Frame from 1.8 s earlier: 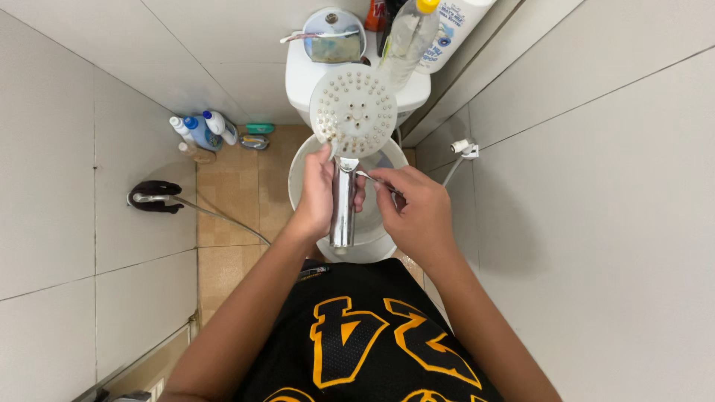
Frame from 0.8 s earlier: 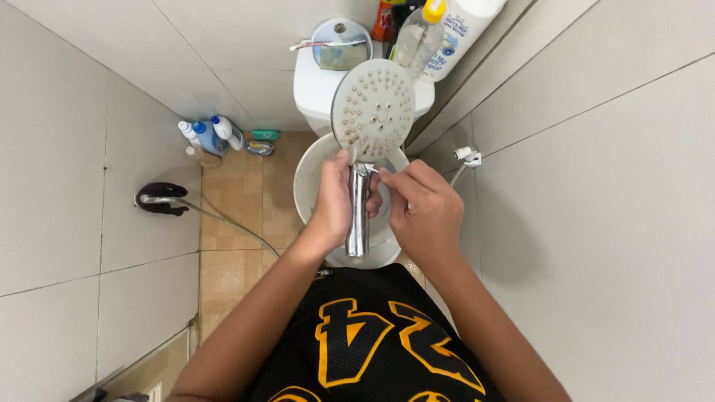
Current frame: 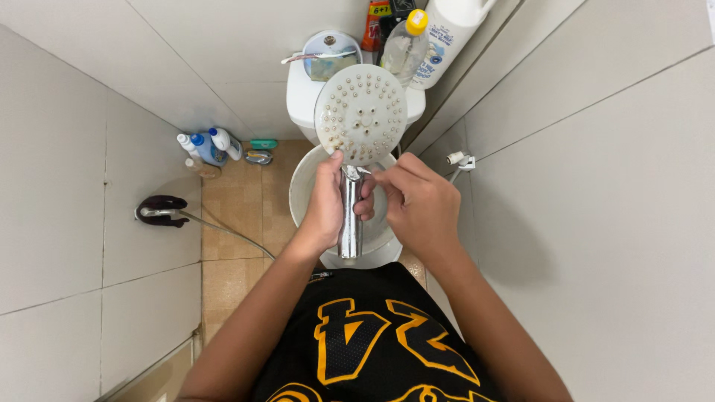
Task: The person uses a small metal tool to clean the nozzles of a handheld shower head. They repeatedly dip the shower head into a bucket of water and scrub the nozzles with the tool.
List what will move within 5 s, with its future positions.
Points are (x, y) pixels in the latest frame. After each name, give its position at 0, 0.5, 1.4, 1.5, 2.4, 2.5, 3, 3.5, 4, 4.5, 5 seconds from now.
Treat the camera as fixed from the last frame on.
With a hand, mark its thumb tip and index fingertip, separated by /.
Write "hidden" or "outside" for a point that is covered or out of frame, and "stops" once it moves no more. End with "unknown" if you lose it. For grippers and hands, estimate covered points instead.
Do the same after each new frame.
chrome handheld shower head: (357, 143) (355, 143) (346, 147) (345, 144) (344, 145) (341, 145) (335, 150) (332, 143) (345, 151) (354, 154) (346, 155)
left hand: (334, 151)/(365, 181) (332, 151)/(364, 181) (326, 153)/(362, 169) (325, 156)/(361, 163) (324, 156)/(359, 179) (322, 154)/(356, 176) (318, 159)/(352, 176) (314, 154)/(346, 173) (318, 151)/(354, 173) (331, 152)/(361, 178) (327, 156)/(355, 179)
right hand: (385, 180)/(377, 177) (376, 183)/(371, 183) (366, 185)/(356, 176) (369, 184)/(358, 175) (364, 188)/(358, 180) (362, 189)/(355, 180) (352, 193)/(353, 186) (353, 191)/(345, 185) (377, 184)/(362, 169) (376, 185)/(361, 176) (365, 190)/(353, 180)

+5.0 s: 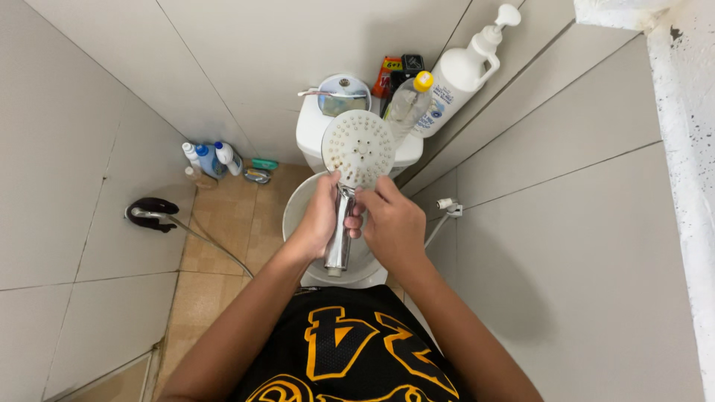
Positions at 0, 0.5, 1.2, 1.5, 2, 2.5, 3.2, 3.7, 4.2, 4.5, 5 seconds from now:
chrome handheld shower head: (353, 175) (348, 175) (361, 178) (359, 177) (357, 177) (355, 174) (351, 176) (349, 172) (347, 167) (343, 163) (334, 156)
left hand: (336, 173)/(357, 197) (330, 172)/(351, 196) (342, 175)/(366, 201) (340, 175)/(361, 201) (337, 173)/(359, 202) (339, 169)/(357, 196) (334, 173)/(356, 198) (330, 172)/(352, 196) (328, 169)/(350, 193) (322, 166)/(345, 190) (323, 159)/(346, 196)
right hand: (367, 207)/(358, 196) (354, 208)/(350, 193) (379, 210)/(371, 209) (375, 213)/(362, 204) (359, 215)/(360, 207) (356, 209)/(356, 193) (366, 203)/(357, 197) (364, 198)/(357, 193) (363, 201)/(355, 194) (363, 200)/(354, 201) (363, 190)/(357, 187)

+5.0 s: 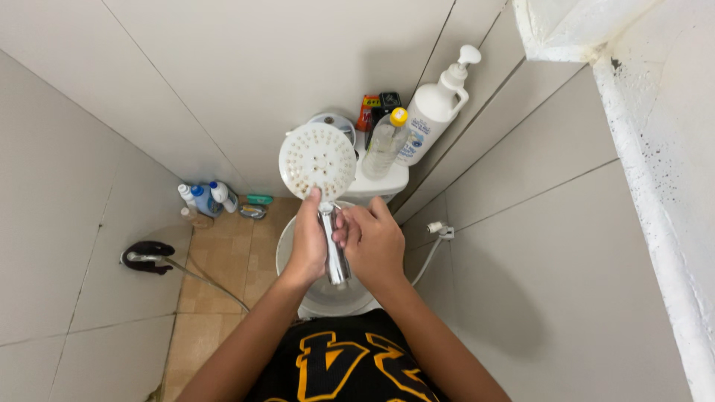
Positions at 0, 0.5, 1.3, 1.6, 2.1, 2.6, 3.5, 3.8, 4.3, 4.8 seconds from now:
chrome handheld shower head: (322, 186) (320, 186) (315, 187) (317, 188) (314, 187) (334, 233) (353, 229) (357, 229) (359, 231) (346, 223)
thin metal tool: hidden (339, 204) (334, 204) (334, 203) (359, 198) (367, 231) hidden hidden (344, 268) (339, 269)
left hand: (312, 190)/(336, 224) (303, 190)/(336, 201) (299, 191)/(331, 212) (302, 191)/(330, 211) (296, 193)/(327, 206) (332, 245)/(329, 249) (344, 233)/(339, 223) (339, 245)/(335, 240) (345, 239)/(353, 246) (341, 230)/(340, 222)
right hand: (350, 217)/(345, 215) (354, 221)/(341, 211) (347, 223)/(337, 214) (348, 221)/(337, 209) (370, 210)/(363, 201) (371, 234)/(365, 226) (345, 264)/(345, 272) (338, 268)/(340, 277) (347, 238)/(340, 240) (351, 256)/(354, 259)

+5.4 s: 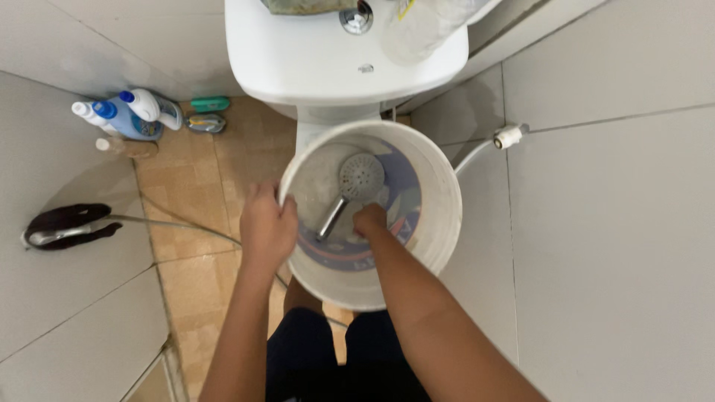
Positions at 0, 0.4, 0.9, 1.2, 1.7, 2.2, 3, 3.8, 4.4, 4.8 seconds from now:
thin metal tool: (337, 222) (333, 220) (341, 201) (346, 188) (323, 108) (305, 70) (311, 67) stops
white plastic bucket: (369, 214) (363, 219) (363, 208) (359, 207) (349, 226) (346, 226) (362, 230) (357, 229) stops
left hand: (290, 196)/(281, 184) (303, 202)/(290, 175) (296, 191)/(283, 164) (289, 187)/(277, 165) (285, 184)/(283, 169) (284, 183)/(281, 168) (291, 183)/(282, 163) (295, 197)/(282, 174) stops
right hand: (359, 209)/(361, 208) (352, 195)/(351, 197) (351, 196)/(344, 201) (343, 197)/(346, 203) (336, 123)/(339, 109) (316, 74)/(316, 60) (371, 199)/(367, 194) (363, 192)/(354, 192) (357, 192)/(349, 194) (322, 227)/(318, 237)

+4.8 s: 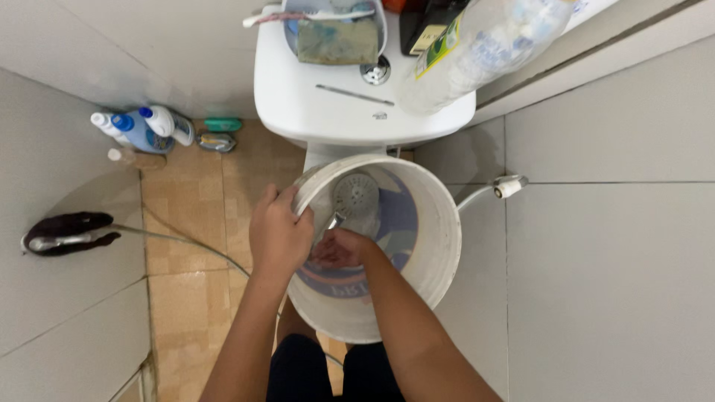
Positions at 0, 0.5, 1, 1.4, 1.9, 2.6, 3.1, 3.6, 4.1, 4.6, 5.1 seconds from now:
chrome handheld shower head: (346, 209) (346, 209) (346, 209) (346, 209) (346, 209) (346, 209) (346, 209) (346, 209) (346, 209) (345, 232) (288, 311)
white plastic bucket: (371, 247) (370, 240) (368, 246) (375, 250) (373, 245) (374, 246) (374, 243) (373, 241) (369, 236) (358, 244) (361, 260)
left hand: (306, 209)/(296, 189) (303, 211)/(294, 191) (302, 211)/(294, 192) (309, 208)/(300, 186) (311, 208)/(300, 187) (307, 207)/(298, 187) (306, 206)/(299, 190) (303, 203)/(299, 189) (302, 200)/(297, 181) (297, 194)/(296, 180) (303, 201)/(292, 176)
right hand: (323, 241)/(319, 251) (334, 227)/(332, 235) (357, 204)/(352, 205) (356, 221)/(350, 223) (362, 224)/(353, 227) (361, 220)/(351, 223) (359, 218)/(352, 223) (359, 221)/(352, 224) (354, 219)/(344, 227) (337, 241)/(334, 244) (368, 256)/(363, 255)

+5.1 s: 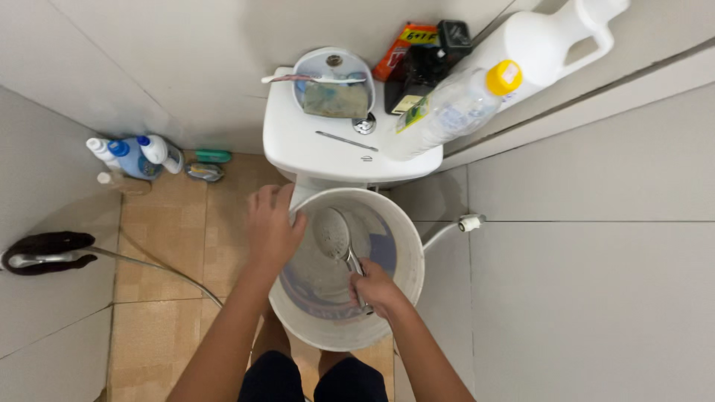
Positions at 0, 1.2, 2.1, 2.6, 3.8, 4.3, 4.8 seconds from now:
chrome handheld shower head: (341, 249) (343, 227) (350, 249) (320, 231) (343, 246) (396, 250) (351, 336)
thin metal tool: (346, 141) (346, 141) (346, 141) (329, 116) outside outside hidden
left hand: (299, 210)/(293, 187) (334, 240)/(351, 238) (332, 249)/(351, 259) (313, 237)/(340, 241) (330, 238)/(347, 251) (375, 227)/(380, 241) (390, 245)/(407, 241)
right hand: (350, 268)/(345, 268) (370, 283)/(366, 285) (358, 153)/(361, 145) (345, 131)/(346, 126) (382, 294)/(384, 298) (392, 336)/(379, 329) (465, 317)/(474, 273)

